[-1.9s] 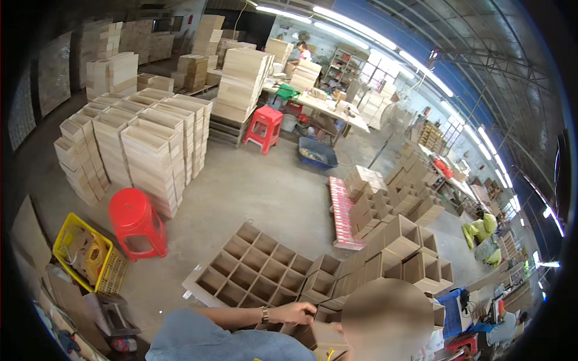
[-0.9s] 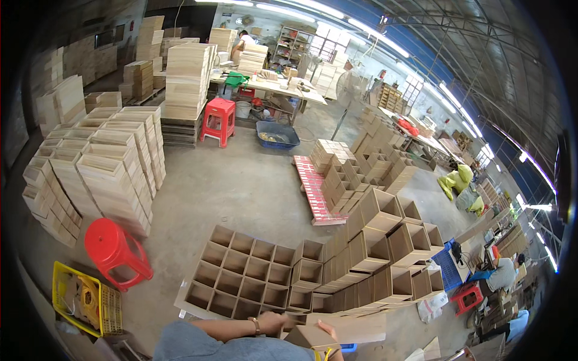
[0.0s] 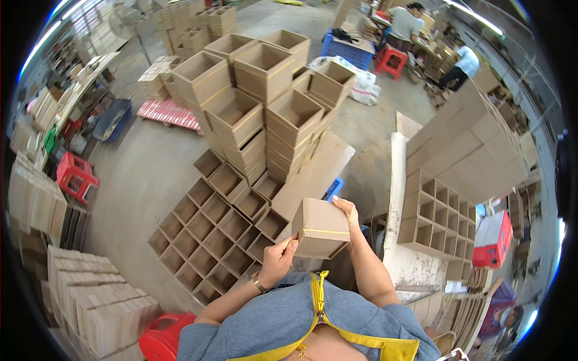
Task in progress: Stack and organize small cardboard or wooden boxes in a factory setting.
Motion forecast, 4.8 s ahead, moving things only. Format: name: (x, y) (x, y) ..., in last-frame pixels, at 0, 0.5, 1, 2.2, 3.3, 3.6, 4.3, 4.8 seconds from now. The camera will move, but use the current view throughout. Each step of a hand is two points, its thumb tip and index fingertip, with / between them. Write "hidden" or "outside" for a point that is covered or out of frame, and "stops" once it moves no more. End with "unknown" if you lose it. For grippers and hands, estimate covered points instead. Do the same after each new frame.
small open cardboard box: (322, 228) (370, 266) (404, 280) (452, 270) stops
yellow rubber bands: (294, 238) (341, 274) (393, 299) (365, 274) hidden hidden hidden hidden
left hand: (296, 242)/(296, 234) (344, 282)/(334, 282) (380, 300)/(380, 299) (364, 273)/(362, 274) (427, 344)/(428, 348) (408, 278)/(411, 278) (315, 146)/(312, 126) (310, 134)/(301, 135)
right hand: (334, 198)/(328, 204) (386, 243)/(381, 250) (425, 275)/(421, 277) (441, 274)/(442, 276) (398, 276)/(400, 274) (386, 272)/(387, 270) (345, 234)/(344, 234) (328, 232)/(327, 231)

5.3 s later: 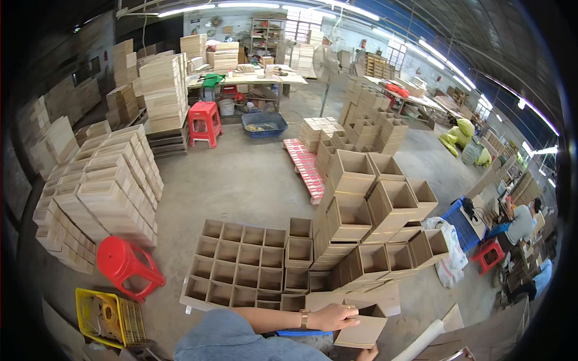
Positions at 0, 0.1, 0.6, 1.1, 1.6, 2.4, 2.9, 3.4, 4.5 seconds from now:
small open cardboard box: (361, 327) (356, 342) outside outside outside outside outside outside hidden
yellow rubber bands: hidden hidden (338, 332) (337, 356) outside outside outside outside hidden
left hand: (358, 323)/(350, 317) (355, 332)/(347, 328) (336, 336)/(338, 339) outside outside outside outside outside unknown
right hand: (365, 341)/(365, 337) (383, 340)/(379, 334) (355, 354)/(354, 359) outside outside outside outside outside outside

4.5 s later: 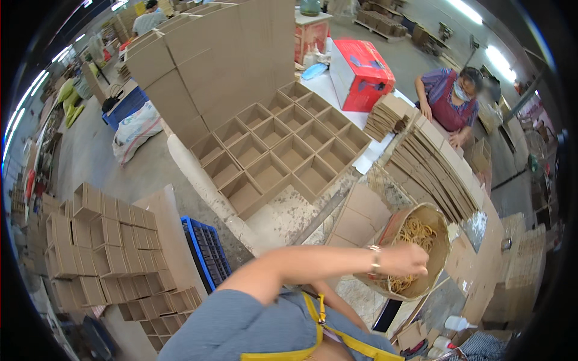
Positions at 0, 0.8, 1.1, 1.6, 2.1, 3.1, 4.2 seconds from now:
small open cardboard box: (181, 301) (181, 301) (184, 300) (182, 289) (211, 295) (238, 282) (249, 272)
yellow rubber bands: hidden hidden hidden hidden (212, 288) hidden (237, 274)
left hand: (413, 275)/(409, 268) (209, 270)/(209, 265) (191, 301)/(189, 301) (196, 294)/(193, 290) (202, 290)/(210, 285) (221, 280)/(223, 276) (234, 280)/(235, 272)
right hand: (305, 267)/(306, 264) (261, 269)/(262, 269) (232, 287)/(234, 287) (214, 279)/(215, 279) (194, 271)/(212, 281) (219, 255)/(235, 260) (248, 244)/(260, 253)

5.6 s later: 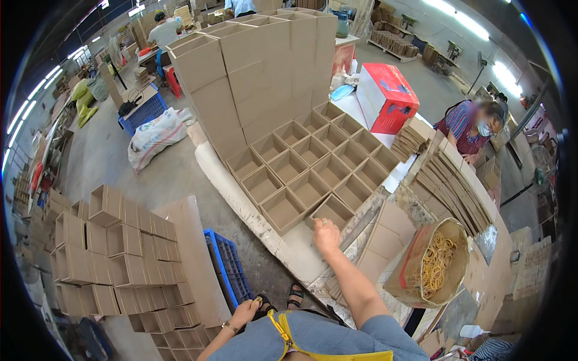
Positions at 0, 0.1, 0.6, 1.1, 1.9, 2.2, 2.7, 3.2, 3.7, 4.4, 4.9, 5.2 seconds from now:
small open cardboard box: (127, 270) (127, 270) (127, 270) (127, 270) (127, 270) (128, 266) (186, 292) (209, 301) (218, 305) (231, 303) (271, 293) (317, 260)
yellow rubber bands: (258, 302) (258, 305) (288, 272) hidden hidden hidden hidden hidden hidden hidden hidden hidden
left hand: (258, 302)/(255, 307) (256, 303)/(255, 311) (290, 286)/(291, 281) (427, 284)/(428, 283) (161, 298)/(153, 292) (143, 271)/(138, 271) (177, 294)/(186, 297) (203, 313)/(203, 307) (210, 318)/(209, 314) (223, 308)/(224, 305) (269, 307)/(267, 307) (277, 315)/(275, 315)
right hand: (317, 227)/(317, 220) (315, 223)/(315, 215) (312, 239)/(316, 227) (318, 292)/(318, 282) (254, 304)/(254, 302) (234, 296)/(236, 292) (186, 258)/(185, 252) (191, 297)/(201, 301) (198, 306)/(196, 303) (223, 276)/(233, 278) (279, 271)/(284, 280) (339, 236)/(337, 242)

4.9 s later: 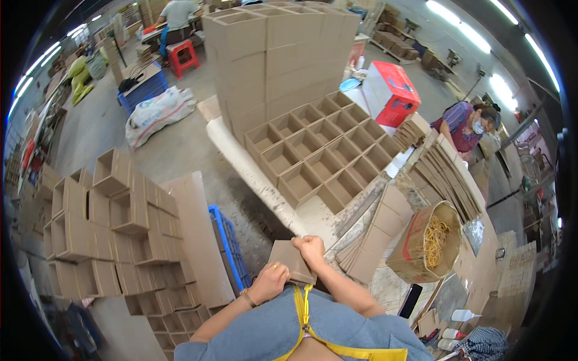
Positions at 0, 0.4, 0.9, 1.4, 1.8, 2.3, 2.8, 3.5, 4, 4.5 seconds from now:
small open cardboard box: (293, 262) (334, 229) (327, 215) (322, 206) stops
small open cardboard box: (112, 171) (112, 171) (112, 171) (112, 171) (112, 171) (112, 171) (112, 171) (112, 171) (109, 174) (184, 198)
yellow rubber bands: hidden hidden hidden (286, 275) (318, 248) hidden hidden hidden hidden hidden
left hand: (290, 276)/(287, 277) (295, 286)/(292, 287) (290, 284)/(288, 283) (283, 276)/(282, 274) (321, 257)/(321, 253) (437, 262)/(440, 260) (268, 267)/(268, 262) (169, 258)/(167, 252) (127, 175)/(119, 171) (183, 210)/(179, 219)
right hand: (295, 242)/(300, 251) (353, 209)/(350, 214) (321, 222)/(331, 225) (311, 227)/(317, 227) (311, 239)/(315, 230) (322, 277)/(320, 272) (290, 272)/(291, 269) (255, 279)/(259, 276) (293, 273)/(297, 273) (286, 215)/(285, 216)

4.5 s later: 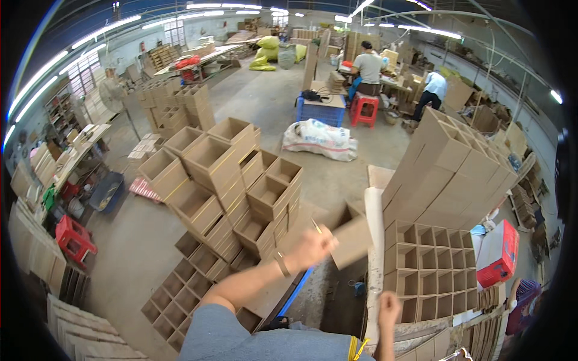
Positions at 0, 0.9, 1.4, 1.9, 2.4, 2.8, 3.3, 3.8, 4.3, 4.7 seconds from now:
small open cardboard box: (348, 236) (355, 325) (347, 314) (324, 318) (347, 350) outside outside stops
yellow rubber band: hidden hidden hidden (331, 318) (351, 355) outside hidden hidden hidden hidden
left hand: (334, 241)/(323, 243) (330, 319)/(334, 316) (328, 320)/(321, 319) (297, 314)/(294, 314) (351, 307)/(351, 307) (456, 337)/(459, 339) outside (392, 300)/(397, 294) (399, 301)/(405, 295) (406, 304)/(411, 293)
right hand: (381, 298)/(380, 298) (362, 302)/(362, 307) (349, 293)/(349, 299) (321, 292)/(324, 298) (376, 327)/(370, 324) (413, 358)/outside outside (457, 314)/(462, 313) (456, 296)/(463, 282) (454, 295)/(458, 282)

